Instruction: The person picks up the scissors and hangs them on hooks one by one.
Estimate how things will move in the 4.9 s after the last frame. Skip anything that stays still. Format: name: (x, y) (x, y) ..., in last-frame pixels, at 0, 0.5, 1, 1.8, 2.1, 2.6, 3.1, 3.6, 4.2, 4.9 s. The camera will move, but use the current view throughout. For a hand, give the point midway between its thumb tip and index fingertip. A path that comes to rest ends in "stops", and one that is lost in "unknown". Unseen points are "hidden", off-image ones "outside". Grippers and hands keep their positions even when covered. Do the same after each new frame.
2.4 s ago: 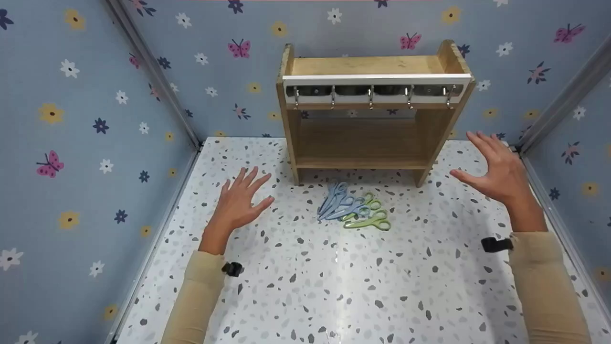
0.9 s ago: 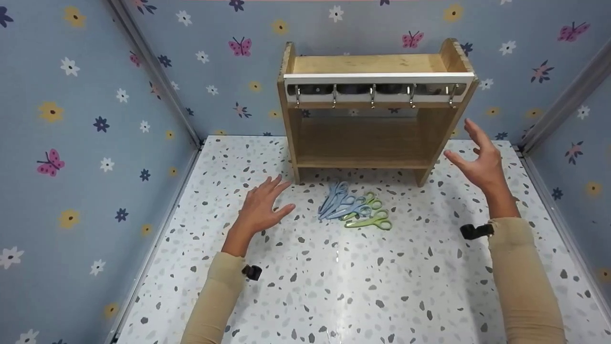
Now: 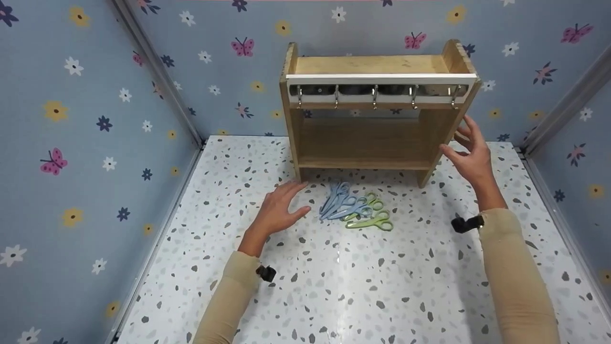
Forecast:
left hand: (302, 192) (312, 195) (320, 200) (328, 203) (330, 204) (332, 207) stops

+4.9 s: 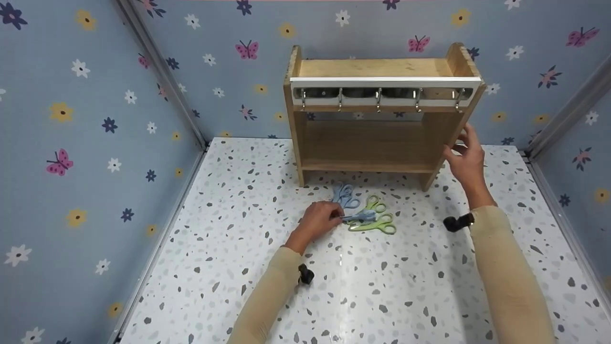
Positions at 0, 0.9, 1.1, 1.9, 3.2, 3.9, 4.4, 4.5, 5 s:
light blue scissors: (358, 218) (357, 215) (357, 214) (358, 203) (355, 180) (346, 167) (337, 159) (335, 157) (325, 149)
left hand: (334, 213) (335, 214) (334, 214) (336, 206) (330, 187) (323, 177) (315, 170) (313, 169) (305, 162)

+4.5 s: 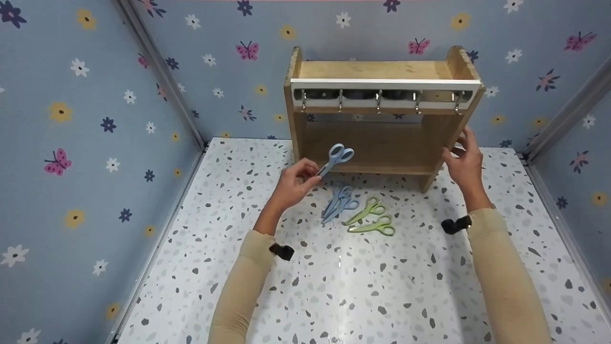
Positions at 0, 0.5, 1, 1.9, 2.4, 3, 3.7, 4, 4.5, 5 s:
light blue scissors: (335, 159) (325, 150) (316, 141) (307, 129) stops
left hand: (313, 170) (305, 163) (297, 156) (291, 146) stops

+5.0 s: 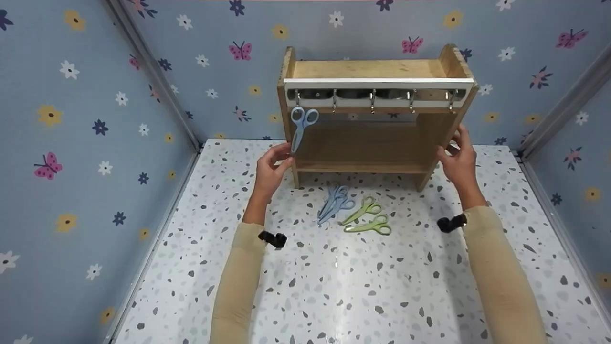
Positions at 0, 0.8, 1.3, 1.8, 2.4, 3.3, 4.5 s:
left hand: (285, 147) (285, 160) (289, 164) (296, 167) (304, 174) (313, 186) (320, 199)

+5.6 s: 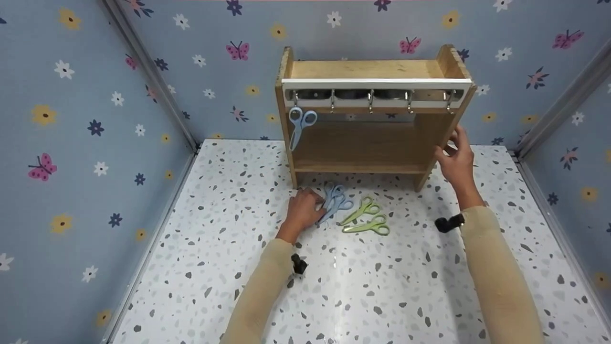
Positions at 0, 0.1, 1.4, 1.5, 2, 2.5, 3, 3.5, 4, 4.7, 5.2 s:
light blue scissors: (330, 197) (330, 197) (334, 196) (335, 196) (337, 197) (337, 199) (337, 200) (338, 198) (340, 193) (341, 187) (342, 179)
left hand: (318, 201) (318, 201) (319, 202) (319, 202) (319, 203) (319, 203) (318, 203) (319, 200) (319, 197) (319, 191) (320, 187)

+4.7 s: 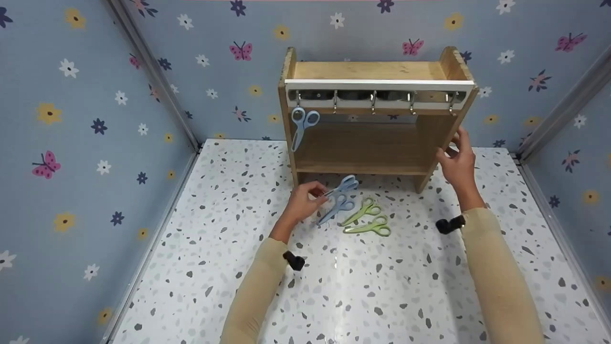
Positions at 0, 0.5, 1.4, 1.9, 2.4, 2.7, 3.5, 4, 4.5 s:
light blue scissors: (343, 187) (344, 180) (342, 169) (342, 159) (339, 152) (338, 149) (337, 136) (336, 130) (335, 128)
left hand: (321, 191) (322, 187) (320, 177) (320, 169) (319, 163) (319, 160) (318, 150) (320, 145) (320, 144)

